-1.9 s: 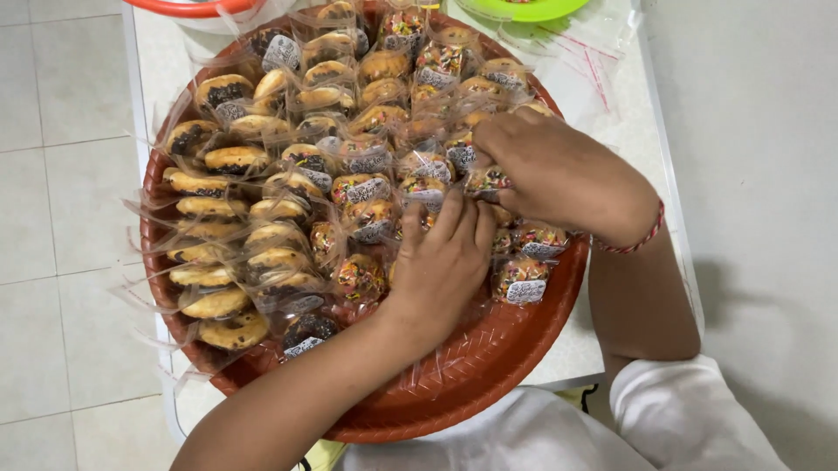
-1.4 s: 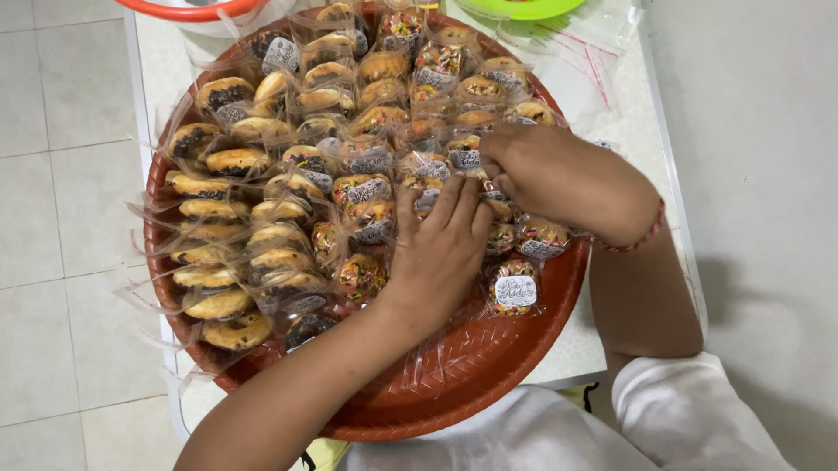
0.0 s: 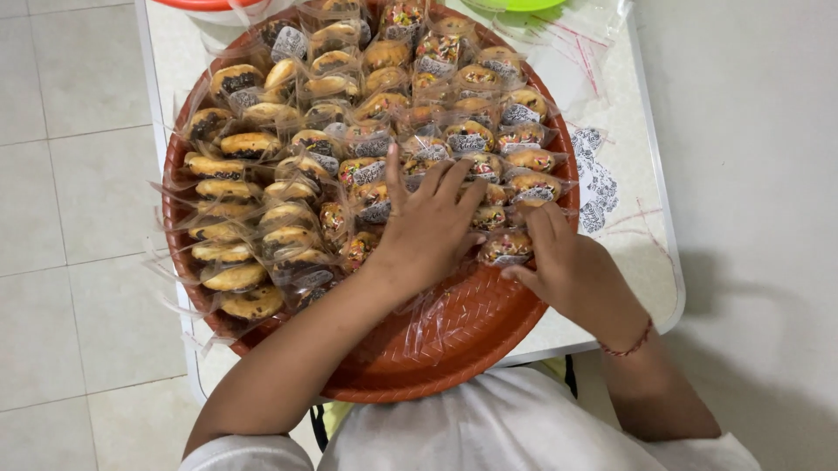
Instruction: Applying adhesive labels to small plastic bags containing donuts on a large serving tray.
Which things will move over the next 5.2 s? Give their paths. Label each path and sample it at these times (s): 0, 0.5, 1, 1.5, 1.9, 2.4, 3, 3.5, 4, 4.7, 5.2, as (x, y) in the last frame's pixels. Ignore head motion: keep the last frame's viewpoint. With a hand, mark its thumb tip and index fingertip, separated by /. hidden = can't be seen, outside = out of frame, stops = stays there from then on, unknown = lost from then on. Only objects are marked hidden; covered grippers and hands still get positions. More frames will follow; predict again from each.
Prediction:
bagged sprinkle donut with label: (469, 137) (469, 137) (473, 126) (497, 110) (473, 163) (465, 187) (460, 192) (457, 187) (465, 187) (422, 169) (433, 182)
left hand: (473, 236)/(483, 191) (467, 182)/(480, 159) (452, 168)/(459, 139) (471, 127)/(440, 61) (462, 144)/(478, 125) (464, 150)/(466, 166) (463, 156)/(470, 144) (468, 163)/(456, 133) (471, 163)/(474, 149) (400, 119)/(425, 109) (416, 133)/(442, 139)
right hand: (510, 271)/(520, 224) (493, 128)/(481, 84) (512, 115)/(515, 109) (542, 111)/(553, 103) (514, 145)/(522, 134) (477, 137)/(486, 85) (476, 134)/(470, 139) (477, 167)/(468, 159) (488, 140)/(484, 142) (551, 229)/(554, 208) (475, 312)/(463, 305)

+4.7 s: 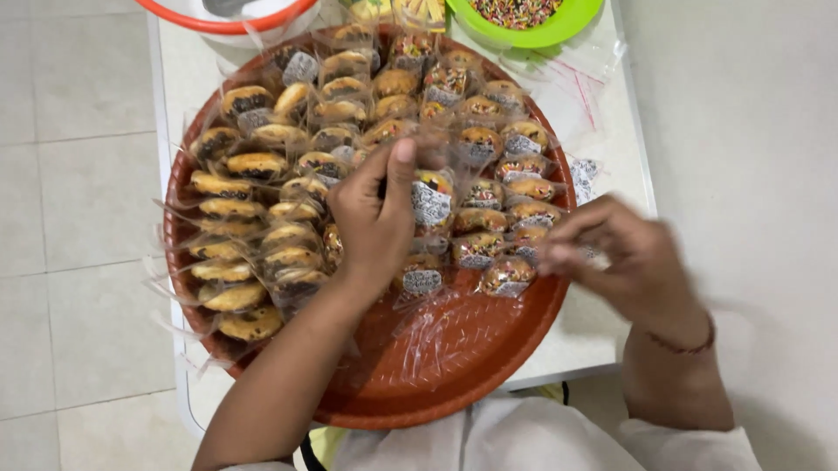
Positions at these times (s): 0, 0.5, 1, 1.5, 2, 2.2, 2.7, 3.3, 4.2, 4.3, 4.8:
bagged sprinkle donut with label: (429, 199) (440, 211) (435, 205) (425, 197) (446, 190) (458, 177) (465, 184) (464, 187) (467, 170) (461, 168) (457, 168)
left hand: (410, 149)/(433, 140) (424, 163)/(449, 169) (418, 163)/(439, 164) (386, 148)/(423, 152) (414, 169)/(427, 131) (423, 165)/(420, 135) (431, 158)/(429, 158) (428, 161)/(405, 142) (449, 189)/(452, 137) (445, 190)/(449, 134) (433, 182)/(442, 141)
right hand: (553, 261)/(556, 240) (472, 338)/(460, 331) (489, 334)/(463, 311) (461, 191)/(471, 171) (475, 177)/(480, 175) (494, 165)/(501, 168) (502, 169)/(510, 170) (498, 174)/(491, 199) (467, 184)/(489, 124) (464, 184)/(484, 125) (466, 182)/(477, 140)

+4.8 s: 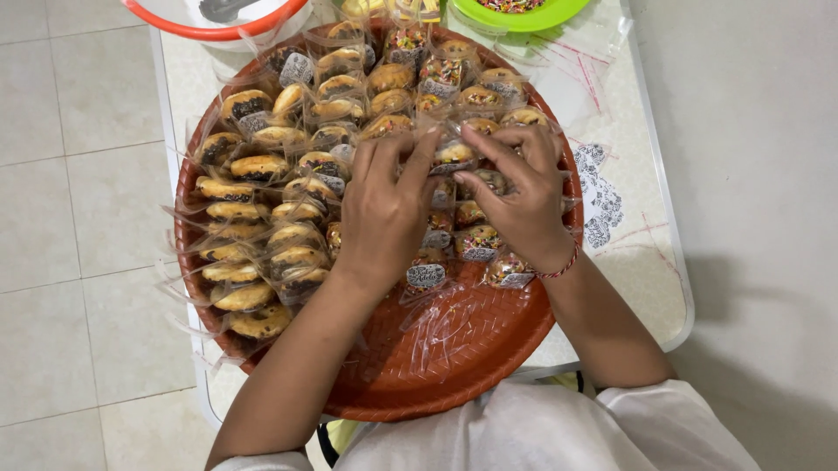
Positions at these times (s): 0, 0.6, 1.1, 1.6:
bagged sprinkle donut with label: (452, 157) (453, 167) (480, 151) (495, 137)
left hand: (429, 173)/(434, 131) (435, 180)/(429, 163) (457, 175)/(426, 129) (454, 245)/(507, 193)
right hand: (463, 171)/(470, 128) (464, 173)/(475, 146) (484, 161)/(503, 117) (508, 150)/(519, 120)

